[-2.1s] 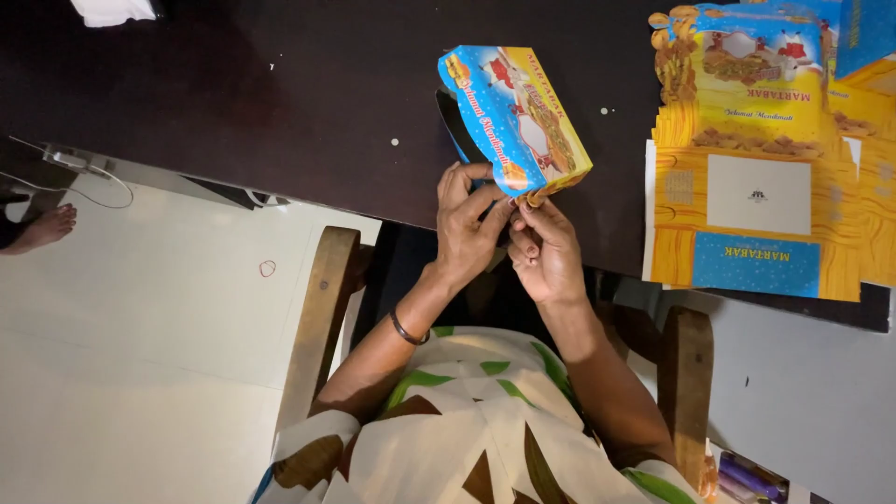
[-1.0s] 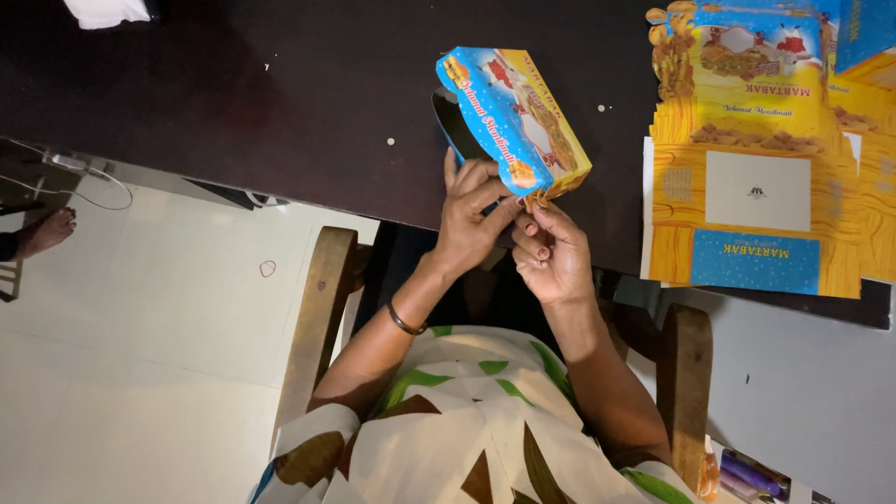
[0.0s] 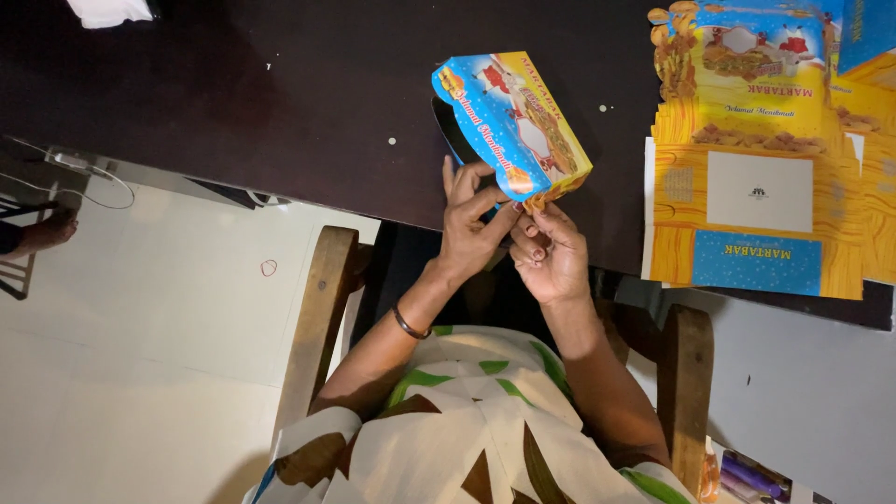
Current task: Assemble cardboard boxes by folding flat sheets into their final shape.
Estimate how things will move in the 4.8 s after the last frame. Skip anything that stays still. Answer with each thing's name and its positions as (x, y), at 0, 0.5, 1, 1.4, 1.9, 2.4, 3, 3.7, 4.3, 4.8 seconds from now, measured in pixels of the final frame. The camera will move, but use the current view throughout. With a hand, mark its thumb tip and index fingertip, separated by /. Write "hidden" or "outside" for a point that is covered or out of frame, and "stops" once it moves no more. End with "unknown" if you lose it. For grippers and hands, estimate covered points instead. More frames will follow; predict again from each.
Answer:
right hand: (536, 211)/(533, 213) (533, 210)/(529, 212) (533, 212)/(529, 215) (533, 210)/(532, 215) (532, 210)/(528, 213) (534, 208)/(525, 214) (521, 208)/(526, 213) (526, 210)/(527, 213) (520, 206)/(521, 215) (514, 206)/(517, 212)

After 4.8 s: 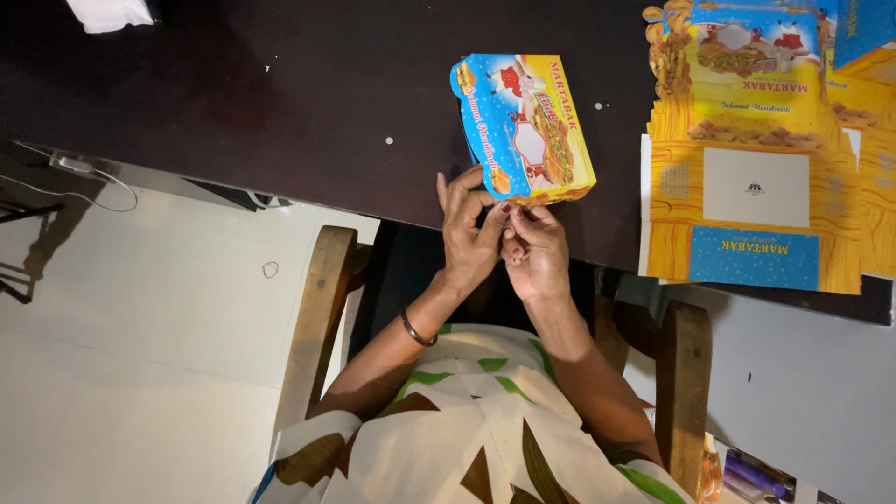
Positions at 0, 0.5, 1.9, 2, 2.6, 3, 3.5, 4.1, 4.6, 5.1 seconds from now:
left hand: (510, 203)/(502, 205) (443, 136)/(438, 127) (445, 163)/(455, 122) (446, 173)/(455, 131) (469, 181)/(470, 158) (492, 177)/(480, 158) (497, 178)/(486, 157) (505, 181)/(494, 158) (508, 183)/(497, 164) (514, 180)/(501, 164)
right hand: (513, 207)/(516, 213) (512, 210)/(515, 214) (591, 155)/(592, 127) (597, 146)/(598, 120) (624, 144)/(641, 120) (526, 191)/(522, 181) (533, 187)/(528, 194) (543, 192)/(539, 199) (541, 189)/(540, 195) (540, 190)/(530, 190)

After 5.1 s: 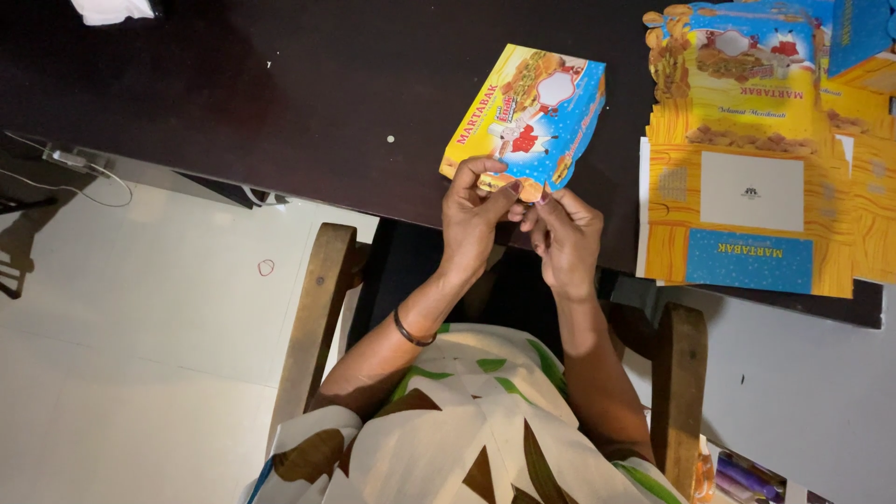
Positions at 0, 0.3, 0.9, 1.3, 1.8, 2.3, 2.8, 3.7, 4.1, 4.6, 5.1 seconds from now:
left hand: (517, 183)/(504, 166) (518, 184)/(505, 167) (511, 195)/(504, 156) (521, 191)/(502, 154) (519, 182)/(494, 142) (508, 188)/(484, 153) (514, 196)/(496, 158) stops
right hand: (542, 193)/(531, 193) (546, 196)/(530, 195) (549, 205)/(546, 186) (553, 185)/(549, 161) (532, 172)/(528, 177) (528, 184)/(525, 191) (536, 188)/(526, 197) (529, 194)/(529, 199) (520, 201)/(522, 200) stops

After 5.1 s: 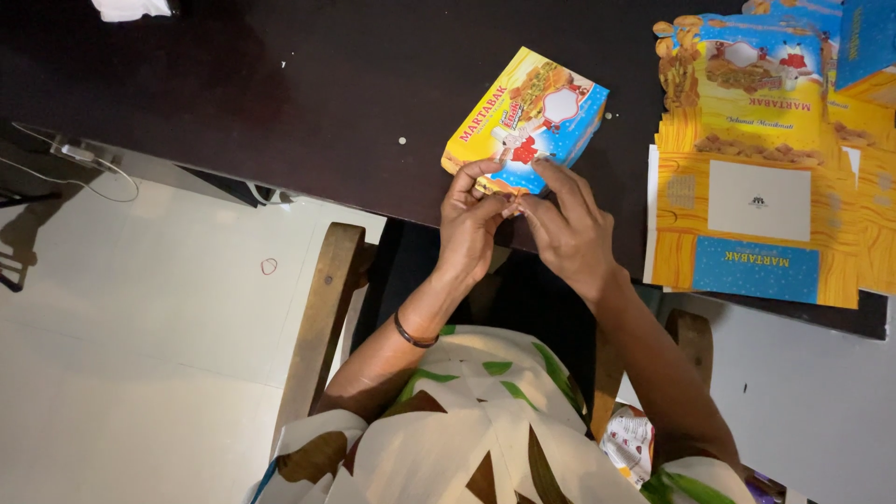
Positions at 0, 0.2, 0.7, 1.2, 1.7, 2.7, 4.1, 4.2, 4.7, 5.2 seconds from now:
left hand: (512, 198)/(500, 163) (507, 193)/(495, 159) (492, 196)/(481, 155) (507, 204)/(487, 158) (507, 202)/(491, 161) (508, 197)/(490, 154) (513, 194)/(491, 151) (513, 195)/(491, 153) (518, 193)/(494, 149) (498, 198)/(479, 145)
right hand: (524, 199)/(527, 202) (531, 212)/(525, 199) (520, 196)/(514, 193) (527, 198)/(519, 195) (534, 200)/(523, 200) (530, 201)/(518, 197) (524, 202)/(524, 201) (525, 201)/(526, 200) (523, 202)/(524, 202) (580, 175)/(612, 168)

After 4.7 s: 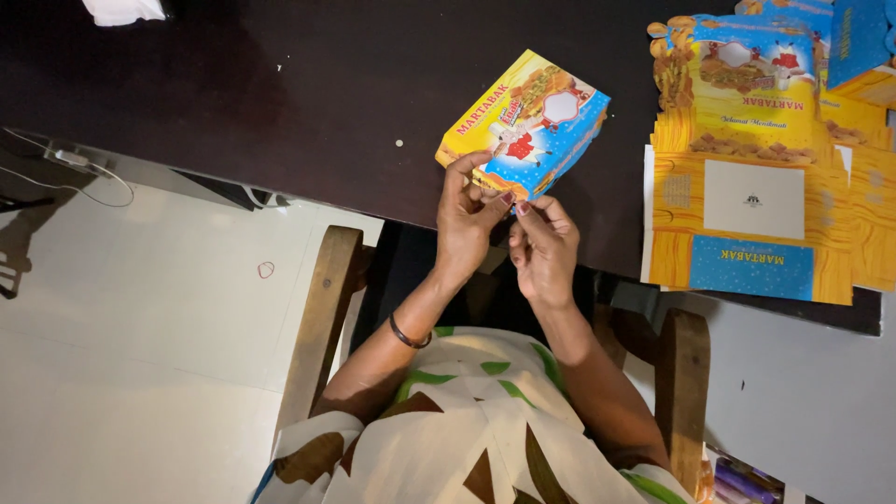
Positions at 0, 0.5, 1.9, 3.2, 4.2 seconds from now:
yellow and blue Martabak cardboard box: (525, 125) (520, 130) (507, 129) (509, 124) (510, 121)
left hand: (516, 193)/(491, 149) (496, 199)/(476, 145) (439, 172)/(434, 141) (439, 168)/(436, 135) (430, 169)/(453, 133)
right hand: (521, 203)/(521, 203) (577, 175)/(608, 168) (535, 168)/(580, 133) (584, 167)/(584, 136) (569, 168)/(569, 137)

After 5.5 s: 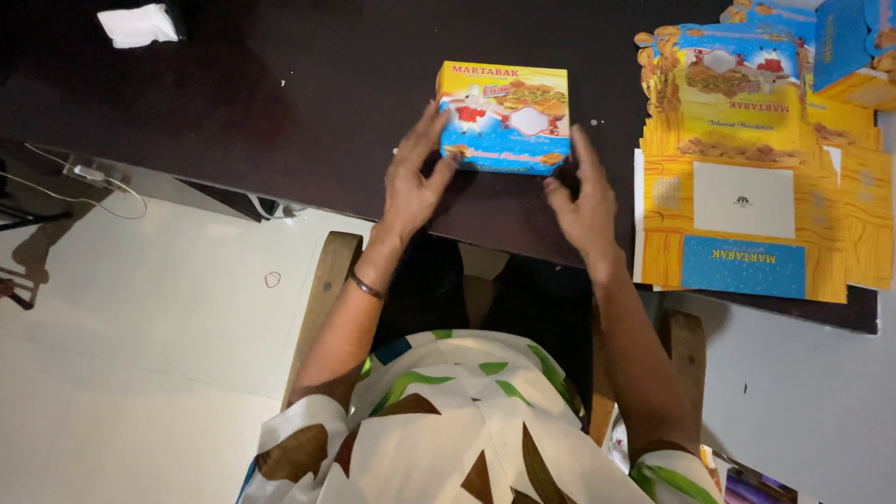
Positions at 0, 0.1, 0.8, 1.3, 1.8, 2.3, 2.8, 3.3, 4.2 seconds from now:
left hand: (456, 158)/(450, 113) (445, 137)/(438, 99) (437, 166)/(458, 124) (441, 159)/(458, 137) (441, 157)/(459, 140) (495, 179)/(508, 129) (514, 171)/(550, 142) (525, 172)/(546, 146) (532, 161)/(547, 137)
right hand: (548, 184)/(577, 128) (578, 166)/(612, 118) (529, 183)/(553, 127) (558, 171)/(557, 129) (575, 171)/(553, 138) (559, 172)/(596, 146) (549, 178)/(559, 155) (548, 185)/(562, 159) (547, 166)/(555, 164)

